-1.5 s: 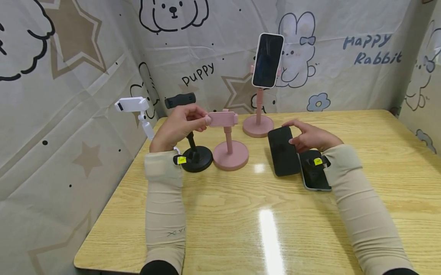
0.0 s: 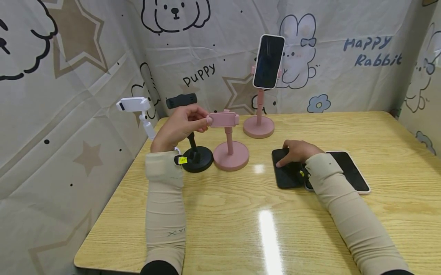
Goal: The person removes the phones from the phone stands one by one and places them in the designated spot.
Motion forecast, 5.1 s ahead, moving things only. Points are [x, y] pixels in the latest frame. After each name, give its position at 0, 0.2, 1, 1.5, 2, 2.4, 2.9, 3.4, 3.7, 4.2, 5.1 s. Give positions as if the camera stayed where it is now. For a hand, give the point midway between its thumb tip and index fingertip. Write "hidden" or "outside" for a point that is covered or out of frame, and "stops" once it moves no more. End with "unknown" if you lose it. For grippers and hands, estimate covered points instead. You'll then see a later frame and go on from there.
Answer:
left hand: [207, 120] [207, 120] [207, 120] [207, 120] [207, 120] [207, 120] [207, 120] [207, 118] [213, 101] [273, 95] [249, 71]
right hand: [273, 155] [274, 156] [269, 157] [271, 157] [273, 158] [274, 158] [274, 159] [273, 158] [274, 153] [274, 106] [273, 75]

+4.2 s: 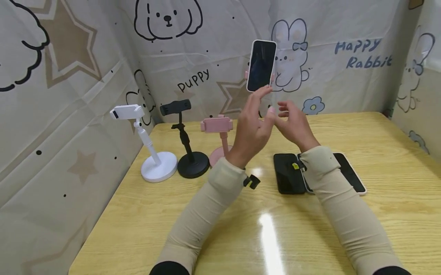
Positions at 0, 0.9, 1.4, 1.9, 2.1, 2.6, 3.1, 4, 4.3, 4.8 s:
tall pink phone stand: [254, 110] [254, 110] [265, 127] [266, 126] [268, 126] [274, 105] [284, 101] [265, 147] [255, 159] [245, 176]
phone in white case: [261, 66] [262, 67] [262, 67] [265, 67] [269, 67] [280, 57] [303, 39] [281, 80] [263, 101] [249, 124]
left hand: [265, 99] [242, 76] [242, 76] [245, 75] [250, 75] [259, 65] [265, 51] [245, 95] [235, 117] [223, 138]
right hand: [267, 109] [266, 78] [264, 76] [267, 78] [271, 78] [286, 71] [303, 64] [288, 106] [275, 124] [262, 142]

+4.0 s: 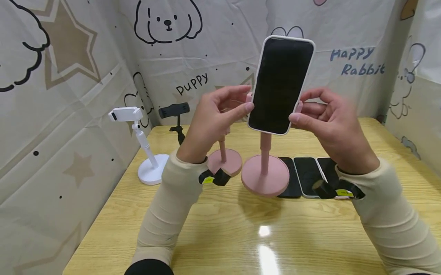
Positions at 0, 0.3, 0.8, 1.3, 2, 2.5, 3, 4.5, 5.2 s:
tall pink phone stand: [265, 150] [256, 162] [247, 179] [242, 180] stops
phone in white case: [280, 85] [263, 105] [248, 127] [242, 131] [249, 128] stops
left hand: [245, 99] [235, 120] [223, 140] [219, 145] [222, 143] stops
right hand: [287, 111] [274, 128] [262, 145] [257, 148] [258, 146] [259, 144] [259, 143] [250, 120] [248, 124]

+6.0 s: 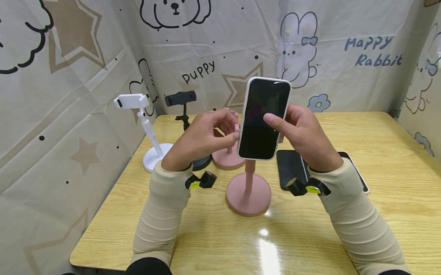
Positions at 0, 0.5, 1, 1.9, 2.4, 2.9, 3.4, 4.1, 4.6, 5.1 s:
phone in white case: [264, 118] [264, 119] [265, 118] [269, 119] [271, 124] [268, 124] [264, 124] [263, 125] [293, 108] [326, 90]
right hand: [258, 117] [259, 117] [261, 114] [265, 114] [268, 122] [265, 123] [260, 122] [260, 122] [288, 106] [320, 87]

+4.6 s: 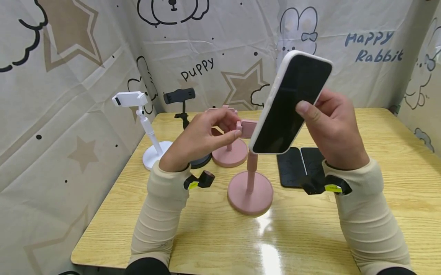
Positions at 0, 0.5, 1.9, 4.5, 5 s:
phone in white case: [290, 102] [323, 84] [338, 114] [373, 171] [368, 172]
right hand: [285, 100] [318, 81] [329, 110] [359, 144] [299, 131]

